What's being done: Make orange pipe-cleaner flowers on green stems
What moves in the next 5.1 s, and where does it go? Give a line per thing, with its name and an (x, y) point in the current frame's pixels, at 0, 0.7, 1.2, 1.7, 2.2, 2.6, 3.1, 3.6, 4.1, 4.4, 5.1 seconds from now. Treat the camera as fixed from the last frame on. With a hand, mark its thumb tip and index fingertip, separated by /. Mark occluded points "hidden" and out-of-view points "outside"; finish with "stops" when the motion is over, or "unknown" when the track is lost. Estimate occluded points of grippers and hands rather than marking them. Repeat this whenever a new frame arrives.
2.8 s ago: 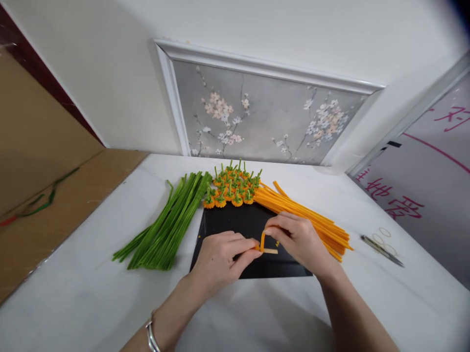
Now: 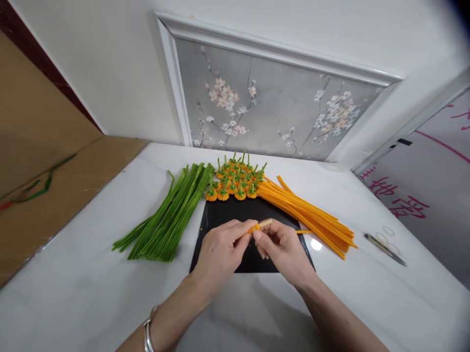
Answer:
thin wooden stick: (253, 229) (253, 229) (253, 229) (253, 229) (253, 228) (252, 229) (245, 224) (245, 223) (243, 222) (248, 231) (250, 235)
left hand: (247, 232)/(260, 224) (248, 232)/(262, 224) (247, 232)/(259, 224) (248, 232)/(260, 224) (248, 232)/(259, 223) (247, 232)/(259, 223) (249, 229)/(253, 211) (248, 225)/(255, 222) (243, 225)/(252, 213) (248, 232)/(256, 227) (253, 237)/(261, 225)
right hand: (253, 230)/(257, 239) (255, 230)/(259, 240) (255, 230)/(256, 238) (255, 230)/(257, 238) (255, 231)/(257, 239) (256, 229)/(257, 239) (262, 234)/(257, 244) (266, 233)/(255, 232) (262, 246)/(259, 251) (268, 232)/(263, 236) (264, 247)/(269, 258)

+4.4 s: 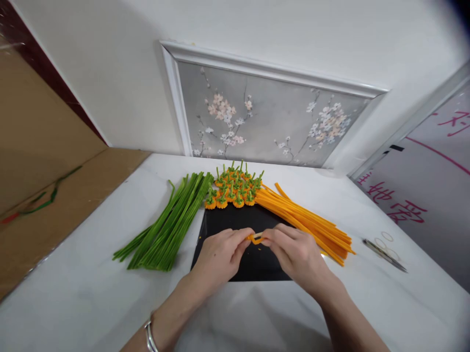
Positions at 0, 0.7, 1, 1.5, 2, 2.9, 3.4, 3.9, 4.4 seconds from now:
thin wooden stick: (247, 239) (249, 243) (244, 240) (247, 249) (240, 242) (238, 247) (235, 245) (234, 245) (238, 239)
left hand: (246, 240)/(255, 234) (251, 245)/(259, 232) (249, 242)/(255, 234) (259, 252)/(258, 250) (249, 242)/(257, 231) (257, 251)/(259, 250) (252, 246)/(260, 239) (250, 244)/(258, 243) (245, 239)/(254, 238)
right hand: (266, 239)/(261, 243) (263, 254)/(268, 266) (264, 264)/(273, 276) (270, 231)/(266, 235) (269, 251)/(271, 267) (273, 225)/(267, 226) (265, 249)/(264, 252) (264, 241)/(261, 249) (258, 254)/(254, 235)

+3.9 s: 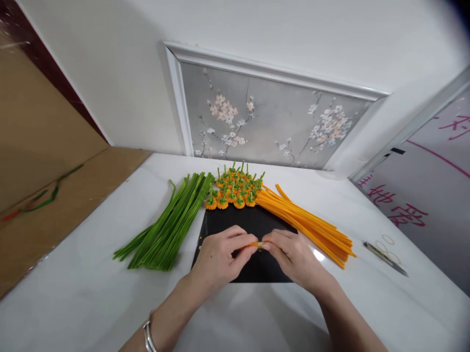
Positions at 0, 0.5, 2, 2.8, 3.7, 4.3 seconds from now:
orange pipe cleaner: (256, 244) (248, 238) (260, 246) (254, 242) (260, 247) (251, 241)
left hand: (251, 245)/(259, 244) (246, 239)/(255, 239) (252, 248)/(258, 250) (243, 239)/(255, 230) (254, 248)/(262, 245) (249, 245)/(259, 229)
right hand: (265, 242)/(262, 250) (259, 255)/(255, 236) (270, 223)/(266, 226) (263, 267)/(279, 282) (271, 230)/(270, 239) (264, 253)/(275, 268)

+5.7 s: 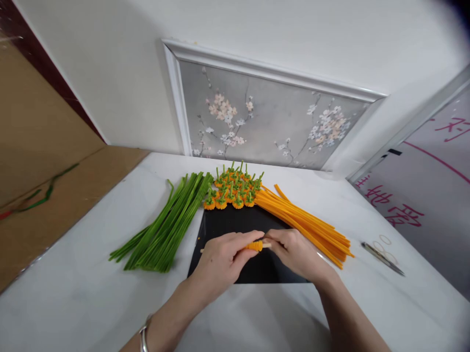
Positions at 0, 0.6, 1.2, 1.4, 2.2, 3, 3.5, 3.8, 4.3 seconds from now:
orange pipe cleaner: (255, 246) (249, 236) (259, 249) (258, 251) (251, 240) (249, 243) (252, 242) (255, 241) (251, 247)
thin wooden stick: (236, 248) (223, 241) (230, 249) (233, 249) (223, 244) (233, 251) (234, 247) (234, 247) (236, 256)
left hand: (251, 248)/(261, 235) (244, 238)/(251, 229) (255, 252)/(258, 252) (256, 252)/(258, 256) (245, 239)/(252, 234) (248, 248)/(251, 254) (249, 246)/(253, 250) (249, 244)/(255, 248) (248, 239)/(256, 249)
right hand: (265, 239)/(269, 252) (265, 252)/(264, 261) (265, 233)/(265, 239) (264, 228)/(268, 241) (258, 257)/(264, 277) (263, 235)/(263, 241) stops

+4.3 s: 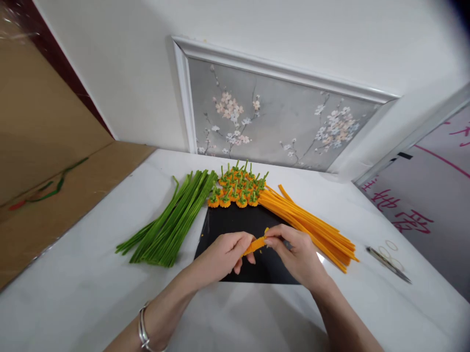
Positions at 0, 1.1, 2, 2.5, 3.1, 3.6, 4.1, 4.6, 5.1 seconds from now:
thin wooden stick: (239, 253) (234, 245) (232, 248) (231, 245) (232, 243) (229, 248) (227, 246) (230, 245) (224, 245)
left hand: (251, 237)/(259, 248) (253, 241)/(257, 241) (255, 249)/(253, 260) (253, 245)/(263, 235) (255, 240)/(251, 258) (255, 246)/(262, 248) (250, 243)/(258, 244) (247, 242)/(252, 231) (247, 239)/(254, 236)
right hand: (268, 237)/(266, 241) (263, 244)/(258, 231) (266, 235)/(265, 246) (261, 236)/(268, 257) (267, 245)/(260, 245) (264, 243)/(264, 245) (259, 240)/(263, 241) (264, 244)/(257, 242) (265, 241)/(256, 245)

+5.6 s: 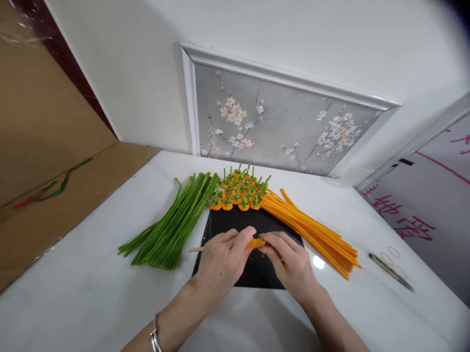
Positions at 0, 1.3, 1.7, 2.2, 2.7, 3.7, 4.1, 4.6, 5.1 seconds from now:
orange pipe cleaner: (255, 243) (250, 245) (248, 245) (250, 243) (263, 244) (270, 246) (270, 247) (263, 238) (268, 242)
thin wooden stick: (227, 246) (237, 247) (237, 247) (239, 245) (242, 242) (253, 245) (254, 246) (248, 240) (255, 244)
left hand: (247, 241)/(255, 232) (251, 250)/(250, 251) (248, 249)/(251, 250) (251, 246)/(251, 245) (250, 242)/(255, 237) (252, 243)/(256, 244) (253, 243)/(257, 244) (248, 239)/(253, 236) (257, 246)/(262, 244)
right hand: (266, 246)/(257, 239) (275, 246)/(259, 244) (275, 247)/(259, 247) (275, 246)/(261, 244) (266, 248)/(261, 241) (266, 251)/(261, 246) (266, 252)/(262, 247) (273, 249)/(270, 229) (271, 245)/(265, 241)

